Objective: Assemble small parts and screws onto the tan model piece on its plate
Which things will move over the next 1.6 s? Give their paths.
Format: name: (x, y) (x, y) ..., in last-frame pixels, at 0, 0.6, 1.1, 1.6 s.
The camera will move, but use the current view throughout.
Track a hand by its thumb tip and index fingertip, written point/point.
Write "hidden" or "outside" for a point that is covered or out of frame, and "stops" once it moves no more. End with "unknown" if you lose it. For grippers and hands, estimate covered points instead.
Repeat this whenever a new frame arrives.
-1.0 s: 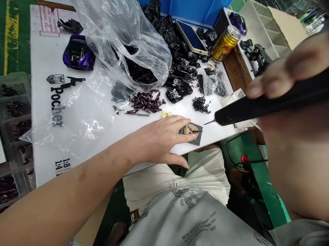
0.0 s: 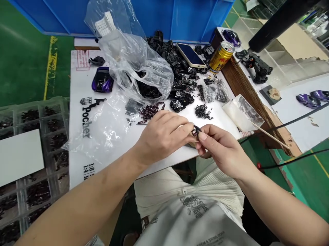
small black and maroon assembly: (196, 131) (197, 139) (197, 142) (196, 137)
left hand: (195, 136)/(192, 129) (199, 145)/(192, 137) (198, 148)/(191, 140) (198, 125)/(182, 146)
right hand: (199, 132)/(199, 143) (202, 146)/(198, 163) (203, 150)/(199, 167) (193, 143)/(196, 154)

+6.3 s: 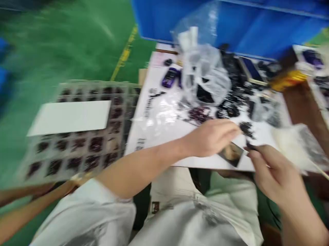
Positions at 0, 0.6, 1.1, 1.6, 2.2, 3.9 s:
tan model piece on dark square plate: (231, 152) (238, 152) (237, 154) (236, 155) (238, 156) (239, 155)
small black and maroon assembly: (250, 147) (243, 153) (243, 152) (233, 123) (159, 91) (164, 92)
left hand: (241, 130)/(240, 136) (232, 152)/(240, 147) (241, 163)/(244, 151) (239, 130)/(239, 124) (159, 93)/(155, 91) (121, 125)/(118, 125)
right hand: (255, 156)/(245, 155) (248, 157)/(244, 157) (249, 160)/(246, 157) (236, 160)/(255, 154) (237, 165)/(245, 156) (228, 163)/(244, 147)

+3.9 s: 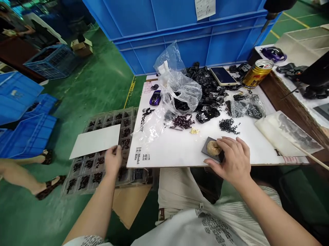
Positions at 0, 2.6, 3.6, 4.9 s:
left hand: (121, 142)/(121, 143) (210, 155)/(213, 138) (204, 162)/(213, 142) (205, 161)/(211, 139)

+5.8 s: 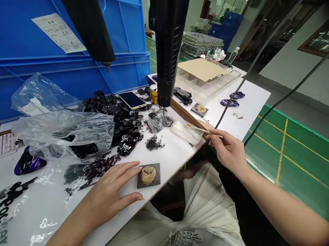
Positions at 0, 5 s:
thin wooden stick: (203, 131) (201, 152)
left hand: (139, 193)/(141, 168) outside/(37, 173)
right hand: (211, 136)/(206, 132) (157, 164)/(152, 159)

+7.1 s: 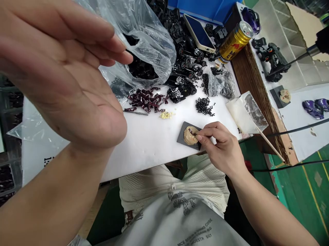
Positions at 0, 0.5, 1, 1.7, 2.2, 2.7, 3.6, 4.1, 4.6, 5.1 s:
tan model piece on dark square plate: (191, 135) (191, 136) (190, 137) (190, 137) (190, 137) (190, 137) (192, 138) (193, 140) (198, 143) (192, 136)
small black plastic part: hidden hidden hidden hidden (181, 95) (204, 132) (202, 129) (201, 134) (203, 138) (199, 134)
right hand: (199, 135)/(195, 137) (203, 136)/(198, 132) (181, 115)/(172, 110) (152, 76)/(158, 72) (188, 95)/(186, 94) (205, 133)/(204, 133) (200, 135)/(202, 137) (198, 140)/(198, 141) (204, 141)/(208, 139) (205, 135)/(200, 135)

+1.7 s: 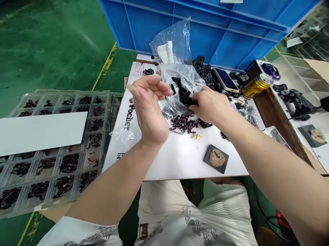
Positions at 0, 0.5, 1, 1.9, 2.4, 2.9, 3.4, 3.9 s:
tan model piece on dark square plate: (216, 159) (216, 159) (216, 159) (218, 159) (220, 161) (224, 164) (218, 157) (216, 157)
small black plastic part: hidden (217, 125) (231, 154) (229, 152) (228, 156) (230, 159) (226, 156) (226, 156)
left hand: (121, 88)/(161, 81) (213, 122)/(211, 118) (225, 150)/(225, 152) (224, 148)/(226, 151) (220, 155)/(236, 156) (227, 161)/(235, 160) (210, 173)/(222, 161) (205, 180)/(219, 163)
right hand: (192, 107)/(195, 104) (223, 125)/(218, 123) (234, 155)/(231, 156) (228, 156)/(228, 159) (225, 161)/(225, 162) (232, 162)/(235, 161) (232, 158)/(227, 157) (232, 158)/(227, 156)

